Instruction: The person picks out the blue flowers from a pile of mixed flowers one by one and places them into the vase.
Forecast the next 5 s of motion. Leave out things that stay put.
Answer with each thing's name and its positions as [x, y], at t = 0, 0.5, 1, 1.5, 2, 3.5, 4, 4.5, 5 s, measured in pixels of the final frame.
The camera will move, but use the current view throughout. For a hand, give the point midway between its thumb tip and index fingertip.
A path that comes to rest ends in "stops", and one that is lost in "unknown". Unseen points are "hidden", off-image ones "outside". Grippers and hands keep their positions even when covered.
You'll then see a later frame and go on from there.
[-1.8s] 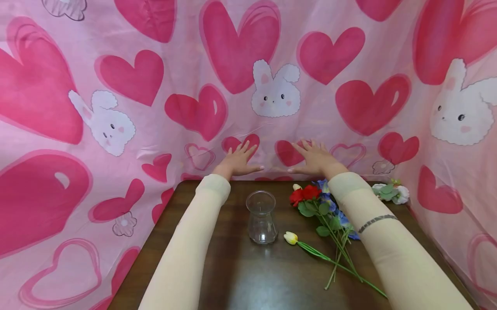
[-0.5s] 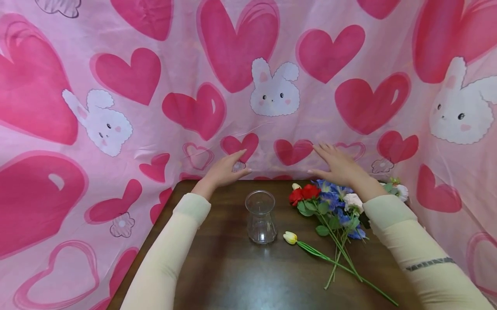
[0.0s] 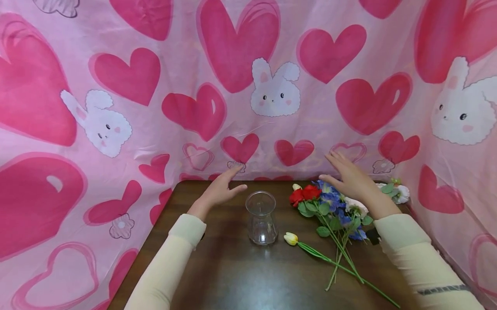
red flower stem: [321, 214] [321, 214] [321, 214] [321, 214] [321, 214] [318, 211] [307, 214] [300, 215] [302, 216]
left hand: [245, 178] [243, 195] [251, 209] [258, 215] stops
right hand: [324, 167] [333, 180] [336, 193] [337, 209] [337, 230] [330, 235] [312, 237] [301, 241] [301, 242]

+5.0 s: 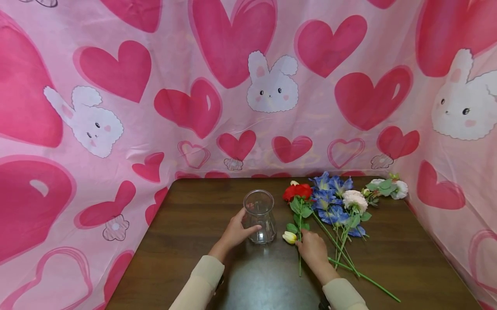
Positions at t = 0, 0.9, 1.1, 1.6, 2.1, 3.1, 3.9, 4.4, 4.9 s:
red flower stem: [313, 212] [313, 212] [313, 212] [313, 212] [313, 212] [313, 214] [304, 217] [300, 218] [301, 220]
right hand: [299, 240] [342, 243] [346, 247] [347, 252] [347, 250] [343, 253] [314, 254] [305, 255] [312, 249]

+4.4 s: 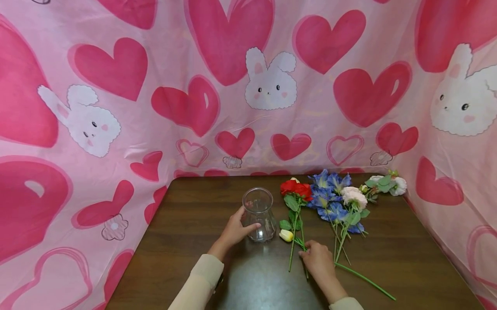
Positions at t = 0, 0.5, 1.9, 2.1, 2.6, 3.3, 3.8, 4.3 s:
pale pink flower stem: [349, 219] [349, 219] [348, 219] [350, 218] [354, 216] [370, 205] [384, 194] [392, 207]
right hand: [304, 253] [312, 247] [341, 255] [342, 252] [345, 249] [358, 240] [385, 236] [403, 247]

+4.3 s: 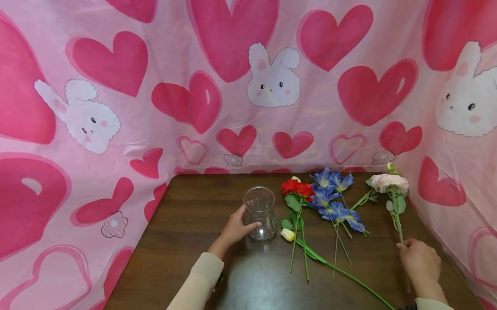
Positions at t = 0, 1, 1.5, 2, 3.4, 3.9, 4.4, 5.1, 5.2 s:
pale pink flower stem: [394, 208] hidden hidden [408, 219] stops
blue iris flower: [339, 187] [339, 187] [339, 187] [339, 187] [339, 187] [340, 188] [342, 184] [351, 159] [350, 156]

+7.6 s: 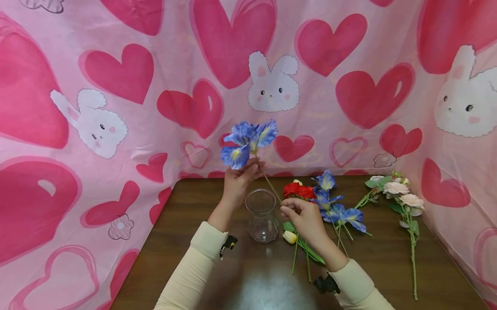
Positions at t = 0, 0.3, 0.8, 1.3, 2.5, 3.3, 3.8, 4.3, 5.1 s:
blue iris flower: [254, 152] [251, 154] [238, 146] [227, 147] [240, 170] [248, 178] [253, 181] [256, 183] [256, 185]
left hand: [258, 163] [257, 163] [243, 156] [236, 157] [245, 180] [251, 187] [255, 191] stops
right hand: [282, 210] [279, 211] [277, 209] [275, 212] [264, 215] stops

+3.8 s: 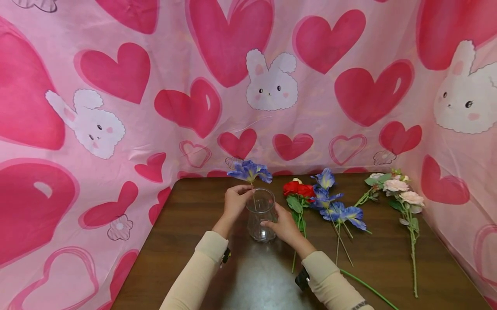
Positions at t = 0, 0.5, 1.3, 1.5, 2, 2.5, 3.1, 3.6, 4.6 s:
left hand: [254, 190] [255, 192] [256, 190] [254, 190] [248, 198] [257, 209] stops
right hand: [264, 214] [264, 213] [264, 214] [264, 213] [263, 214] [264, 213] [264, 214] [263, 213] [316, 212]

